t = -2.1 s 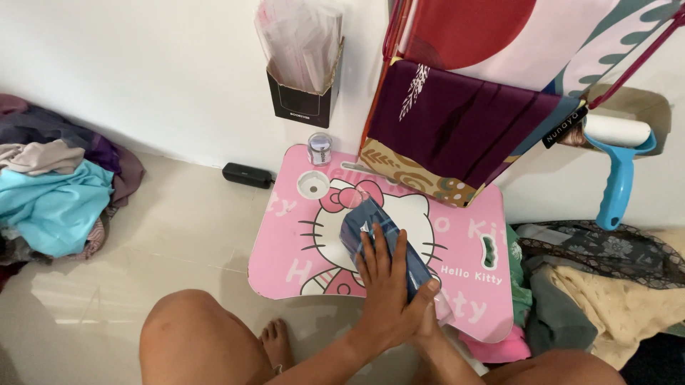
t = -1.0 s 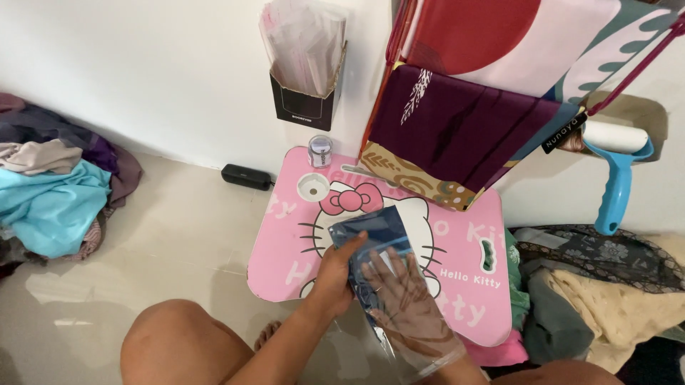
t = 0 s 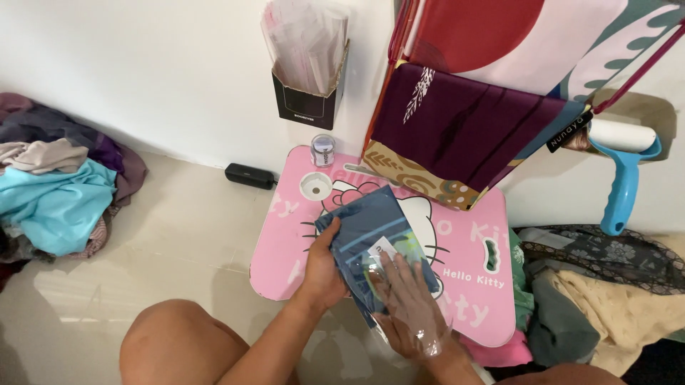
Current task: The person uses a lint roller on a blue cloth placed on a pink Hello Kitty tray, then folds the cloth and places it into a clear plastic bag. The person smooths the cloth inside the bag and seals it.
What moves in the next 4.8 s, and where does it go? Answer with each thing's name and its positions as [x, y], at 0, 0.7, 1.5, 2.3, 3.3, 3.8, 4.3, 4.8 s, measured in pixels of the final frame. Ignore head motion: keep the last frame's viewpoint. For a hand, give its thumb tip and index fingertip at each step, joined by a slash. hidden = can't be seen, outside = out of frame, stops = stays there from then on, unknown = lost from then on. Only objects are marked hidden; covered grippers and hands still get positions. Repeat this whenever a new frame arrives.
folded blue cloth: [377, 246] [383, 248] [373, 237] [359, 225] [411, 244] [404, 275] [399, 268] [397, 279]
clear plastic bag: [385, 262] [390, 265] [379, 254] [366, 230] [413, 243] [404, 270] [399, 263] [398, 271]
left hand: [337, 218]/[361, 225] [340, 235]/[385, 237] [346, 226]/[367, 233] [338, 229]/[368, 225] [366, 236]/[376, 236] [393, 251]/[393, 240] [390, 236]/[390, 234] [384, 234]/[386, 233]
right hand: [370, 314]/[367, 272] [371, 302]/[370, 260] [377, 322]/[359, 283] [396, 276]/[381, 258] [469, 254]/[456, 237] [421, 268]/[412, 258] [438, 253]/[436, 243] [443, 249]/[443, 246]

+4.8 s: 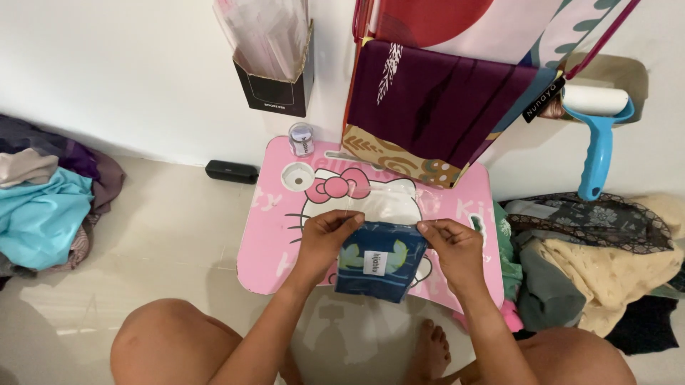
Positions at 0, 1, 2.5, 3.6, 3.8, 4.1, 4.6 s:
folded blue cloth: [379, 260] [375, 217] [377, 223] [380, 222] stops
clear plastic bag: [379, 252] [374, 224] [377, 229] [379, 226] stops
left hand: [362, 216]/[364, 216] [336, 288]/[345, 259] [343, 250]/[344, 247] [342, 254]/[346, 235] [343, 253]/[344, 234] [345, 253]/[349, 238] [346, 248]/[346, 231]
right hand: [422, 227]/[423, 224] [399, 300]/[394, 266] [407, 260]/[406, 262] [405, 262]/[405, 262] [406, 262]/[407, 262] [407, 261]/[407, 263] [410, 261]/[416, 256]

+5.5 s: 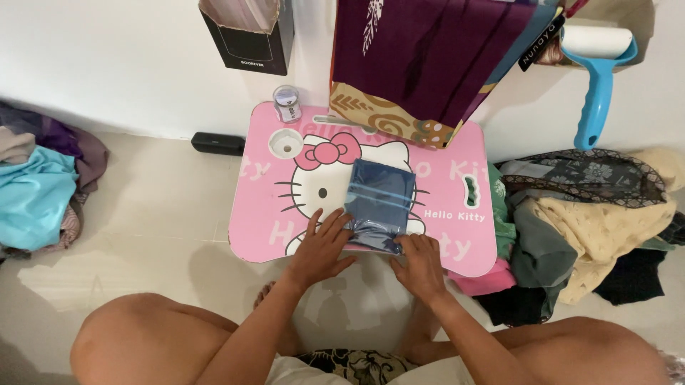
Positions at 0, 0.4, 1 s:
folded blue cloth: [379, 203] [379, 206] [385, 224]
clear plastic bag: [379, 206] [379, 210] [385, 223]
left hand: [356, 257]/[349, 235] [359, 253]/[351, 235] [364, 222]/[359, 215]
right hand: [390, 257]/[395, 243] [396, 254]/[400, 249] [409, 238]/[413, 233]

